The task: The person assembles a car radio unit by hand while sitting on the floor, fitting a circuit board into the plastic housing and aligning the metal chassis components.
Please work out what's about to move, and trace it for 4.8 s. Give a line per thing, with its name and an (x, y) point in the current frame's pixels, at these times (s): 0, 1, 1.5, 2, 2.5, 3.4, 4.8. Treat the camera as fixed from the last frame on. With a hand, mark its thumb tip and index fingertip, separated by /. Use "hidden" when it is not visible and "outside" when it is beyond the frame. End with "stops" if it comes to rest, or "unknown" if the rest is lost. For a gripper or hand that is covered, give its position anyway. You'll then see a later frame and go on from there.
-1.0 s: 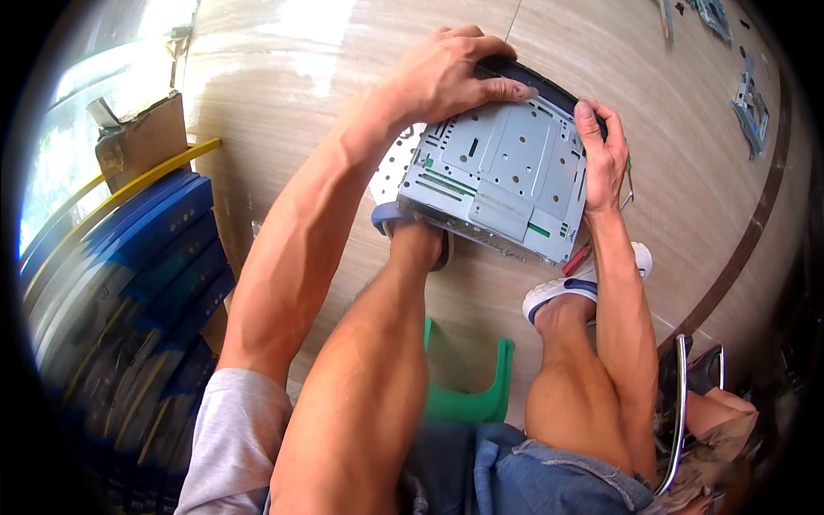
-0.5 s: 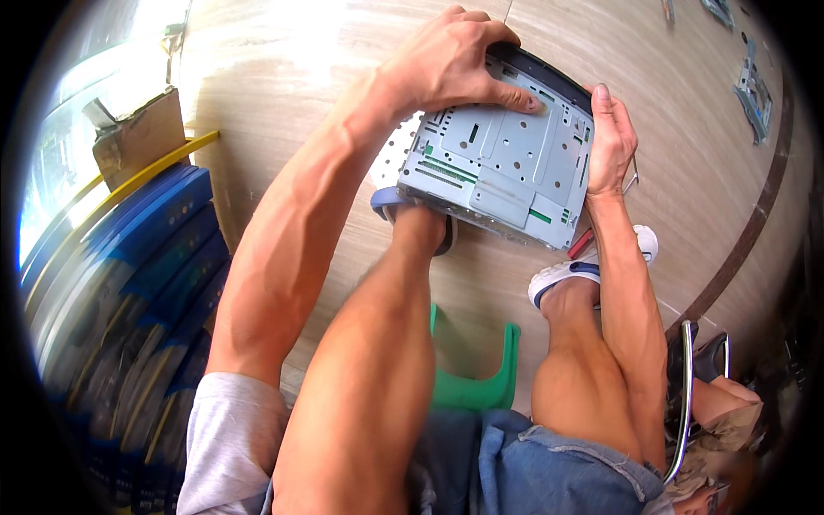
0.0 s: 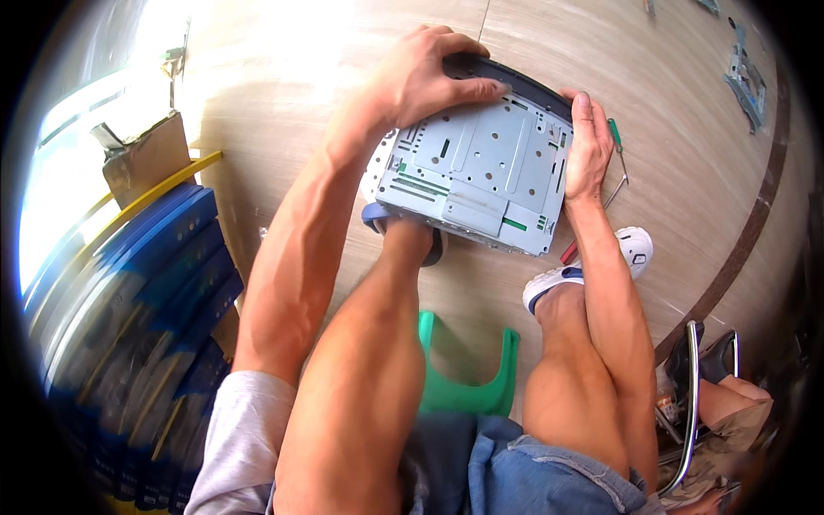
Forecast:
car radio with black faceplate and metal chassis: (479, 158) (530, 111) (530, 118) (516, 162) (509, 170) (513, 178) (518, 181)
left hand: (501, 91)/(475, 49) (393, 7)/(434, 14) (435, 102)/(431, 32) (446, 129)/(427, 93) (511, 70)/(447, 107) (476, 83)/(459, 103) (419, 79)/(423, 122)
right hand: (580, 92)/(561, 94) (672, 117)/(639, 66) (639, 160)/(658, 90) (615, 150)/(632, 105) (573, 65)/(597, 103) (581, 76)/(590, 121) (625, 106)/(612, 162)

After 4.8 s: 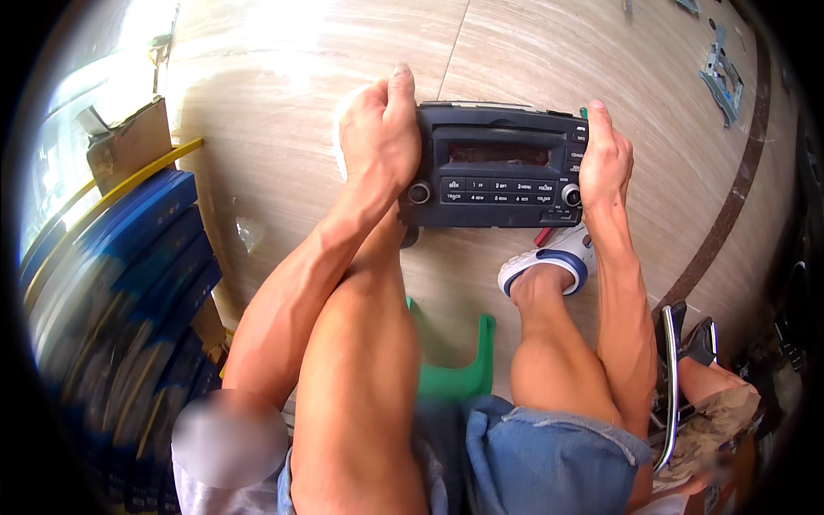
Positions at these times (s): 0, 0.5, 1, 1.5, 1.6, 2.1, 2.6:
car radio with black faceplate and metal chassis: (496, 166) (499, 160) (500, 167) (493, 169) (496, 160) (487, 92) (486, 116)
left hand: (405, 67)/(405, 110) (412, 65)/(410, 101) (423, 75)/(414, 117) (454, 136)/(405, 142) (456, 142)/(410, 144) (427, 150)/(396, 123) (423, 185)/(401, 163)
right hand: (601, 98)/(586, 150) (595, 97)/(578, 139) (605, 105)/(583, 146) (588, 114)/(581, 149) (601, 117)/(595, 153) (562, 160)/(580, 136) (548, 174)/(559, 164)

